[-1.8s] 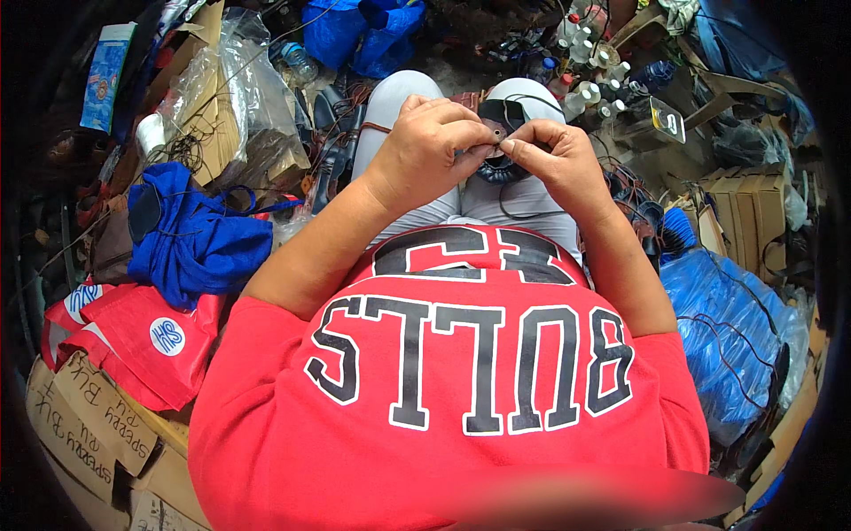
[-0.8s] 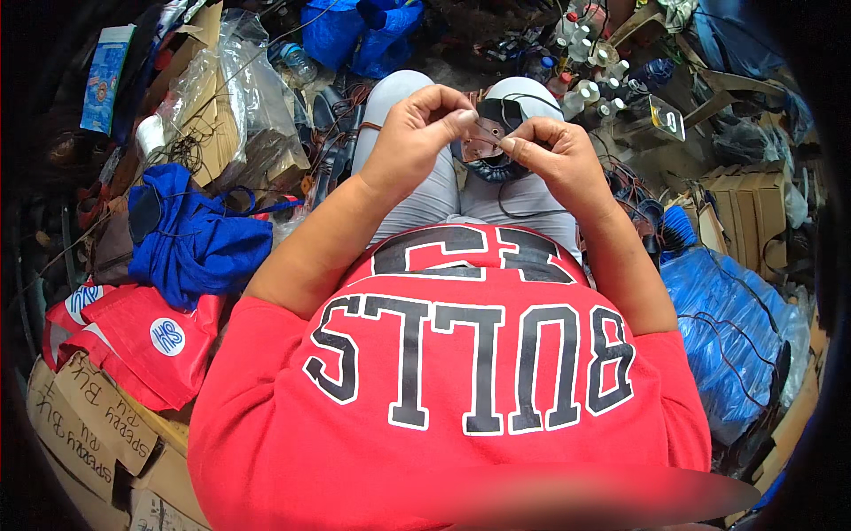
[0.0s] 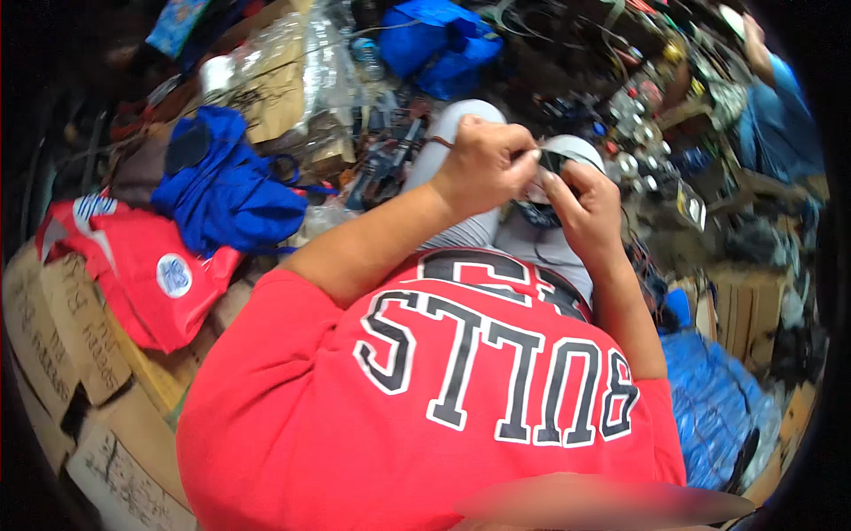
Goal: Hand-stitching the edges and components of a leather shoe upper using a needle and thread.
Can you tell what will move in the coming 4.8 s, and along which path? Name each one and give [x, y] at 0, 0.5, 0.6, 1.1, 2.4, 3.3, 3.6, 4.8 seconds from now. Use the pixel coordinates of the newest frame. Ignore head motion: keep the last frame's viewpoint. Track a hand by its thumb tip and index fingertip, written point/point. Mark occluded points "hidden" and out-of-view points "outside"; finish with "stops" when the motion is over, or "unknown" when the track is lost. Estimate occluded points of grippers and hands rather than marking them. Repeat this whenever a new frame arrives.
navy and brown leather shoe upper: [539, 196] [524, 167] [524, 166] [535, 163] [539, 175] [521, 139] [525, 136] [441, 90]
long black stitching thread: [542, 255] [542, 255] [542, 255] [542, 255] [542, 255] [542, 255] [542, 255] [514, 172]
left hand: [533, 155]/[525, 155] [400, 56]/[400, 61] [345, 41]/[343, 40] [282, 62]/[283, 57] [448, 115]/[453, 98] [544, 223]/[549, 185] [544, 217]/[551, 182] [473, 157]/[471, 129]
right hand: [548, 177]/[564, 199] [507, 206]/[532, 216] [507, 210]/[521, 211] [530, 230]/[527, 223] [580, 217]/[555, 186] [583, 87]/[576, 81] [580, 83]/[576, 79] [558, 163]/[544, 160]

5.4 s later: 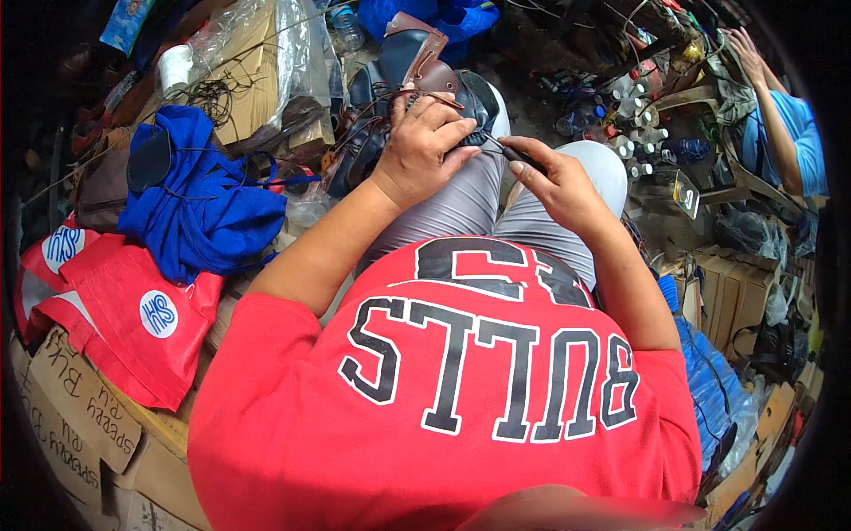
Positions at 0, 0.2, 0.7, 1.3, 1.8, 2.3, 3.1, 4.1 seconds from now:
navy and brown leather shoe upper: [428, 77] [429, 79] [430, 74] [412, 84] [400, 93] [430, 85] [476, 121] [432, 88]
dark-handled stitching awl: [513, 154] [515, 155] [517, 147] [526, 89] [541, 105] [508, 94] [532, 125] [524, 157]
long black stitching thread: [492, 154] [491, 156] [489, 152] hidden hidden [496, 137] [543, 171] [488, 135]
left hand: [472, 153]/[473, 126] [472, 154]/[475, 128] [472, 150]/[473, 125] [522, 70]/[496, 69] [504, 99]/[488, 85] [483, 128]/[470, 117] [455, 101]/[442, 76] [467, 167]/[475, 141]
right hand: [514, 167]/[505, 146] [517, 167]/[508, 146] [512, 162]/[502, 145] [522, 92]/[528, 67] [535, 111]/[539, 92] [495, 112]/[498, 89] [516, 123]/[502, 113] [520, 167]/[512, 152]

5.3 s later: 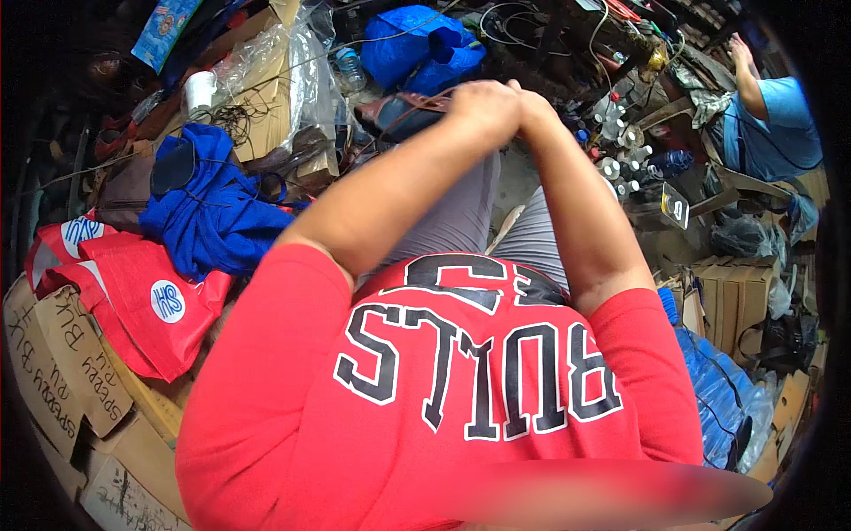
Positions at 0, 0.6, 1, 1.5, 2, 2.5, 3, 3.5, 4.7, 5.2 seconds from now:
navy and brown leather shoe upper: [419, 113] [394, 132] [401, 120] [436, 104] [437, 106] [434, 106] [404, 105] [398, 117] [434, 74] [433, 111]
dark-handled stitching awl: hidden hidden hidden [545, 158] [498, 160] [493, 160] [501, 122] hidden [667, 196] [515, 162]
long black stitching thread: hidden [543, 154] [543, 173] [461, 222] [459, 227] [458, 228] [462, 225] [471, 218] [561, 234] [469, 214]
left hand: [500, 101]/[491, 101] [486, 190]/[474, 178] [450, 188]/[437, 174] [456, 159]/[460, 138] [468, 165]/[468, 149] [467, 164]/[467, 148] [489, 121]/[474, 111] [502, 100]/[481, 99] [418, 98]/[410, 83] [476, 165]/[478, 138]
right hand: [499, 98]/[504, 91] [598, 140]/[610, 139] [627, 162]/[633, 161] [548, 161]/[539, 149] [497, 169]/[493, 163] [490, 167]/[487, 162] [496, 129]/[499, 115] [500, 99]/[500, 92] [656, 195]/[661, 200] [509, 168]/[506, 162]

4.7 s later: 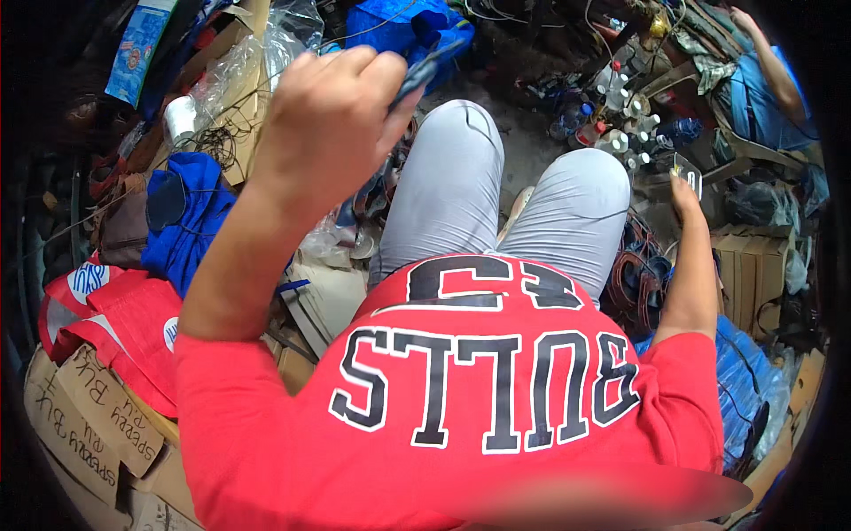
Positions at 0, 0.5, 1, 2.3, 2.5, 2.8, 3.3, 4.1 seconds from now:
navy and brown leather shoe upper: [419, 73] [425, 105] [423, 103] [389, 120] [382, 147] [411, 219] [428, 88] [423, 87]
dark-handled stitching awl: [678, 170] [519, 152] [508, 149] [496, 65] [501, 76] [511, 95] [531, 140] [505, 132]
long black stitching thread: [572, 212] [475, 212] [473, 214] [468, 203] [556, 199] [565, 203] [536, 197] [523, 187]
left hand: [404, 103]/[393, 87] [477, 160]/[478, 130] [470, 162]/[475, 137] [504, 102]/[486, 103] [535, 162]/[498, 161] [427, 185]/[387, 189] [477, 140]/[472, 118] [476, 139]/[473, 122]
right hand: [667, 170]/[672, 173] [513, 161]/[510, 153] [505, 157]/[504, 149] [502, 84]/[510, 74] [584, 108]/[591, 101] [670, 177]/[673, 175] [539, 147]/[529, 139] [505, 139]/[501, 134]

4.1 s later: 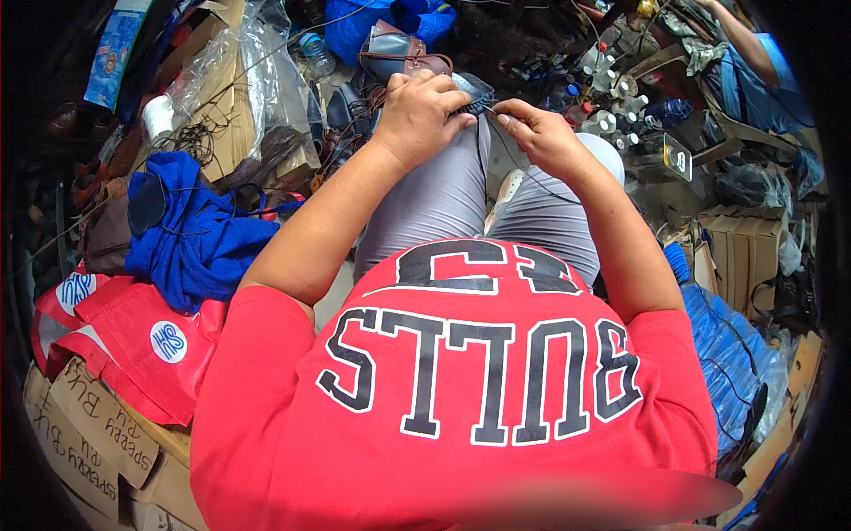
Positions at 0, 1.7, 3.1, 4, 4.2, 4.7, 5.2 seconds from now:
navy and brown leather shoe upper: [415, 66] [374, 162] [421, 70] [407, 90] [370, 116] [293, 92] [429, 95]
dark-handled stitching awl: [500, 113] hidden [506, 122] [535, 50] [617, 85] [579, 92] [517, 107]
long black stitching thread: [519, 170] [460, 212] [459, 209] [547, 112] [557, 100] [443, 118] hidden
left hand: [470, 120]/[466, 102] [424, 132]/[375, 136] [482, 133]/[477, 111] [532, 89]/[513, 89] [522, 133]/[487, 128] [419, 72]/[383, 62] [427, 106]/[435, 74]
right hand: [500, 120]/[496, 115] [695, 179]/[698, 181] [505, 129]/[503, 123] [540, 61]/[549, 58] [610, 92]/[621, 91] [632, 113]/[635, 113] [490, 91]/[490, 88]

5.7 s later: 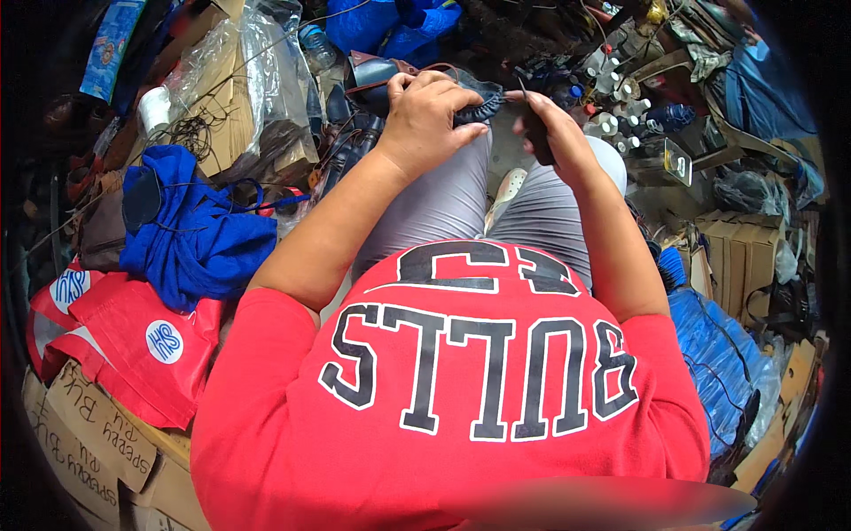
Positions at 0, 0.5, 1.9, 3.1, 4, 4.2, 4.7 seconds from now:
navy and brown leather shoe upper: [412, 77] [409, 74] [386, 84] [369, 54] [407, 73] [403, 71] [404, 65]
dark-handled stitching awl: [535, 126] [518, 124] [519, 67] hidden [524, 115] [520, 113] [511, 109]
long black stitching thread: hidden hidden [487, 119] [439, 168] [527, 172] stops
left hand: [481, 132]/[478, 102] [477, 131]/[483, 104] [507, 78]/[493, 62] [427, 70]/[407, 56] [482, 123]/[482, 99] [480, 121]/[481, 99] [474, 117]/[476, 98]
right hand: [527, 98]/[508, 99] [515, 128]/[510, 126] [518, 70]/[520, 61] [708, 206]/[704, 216] [520, 121]/[515, 111] [519, 120]/[514, 110] [508, 115]/[504, 108]

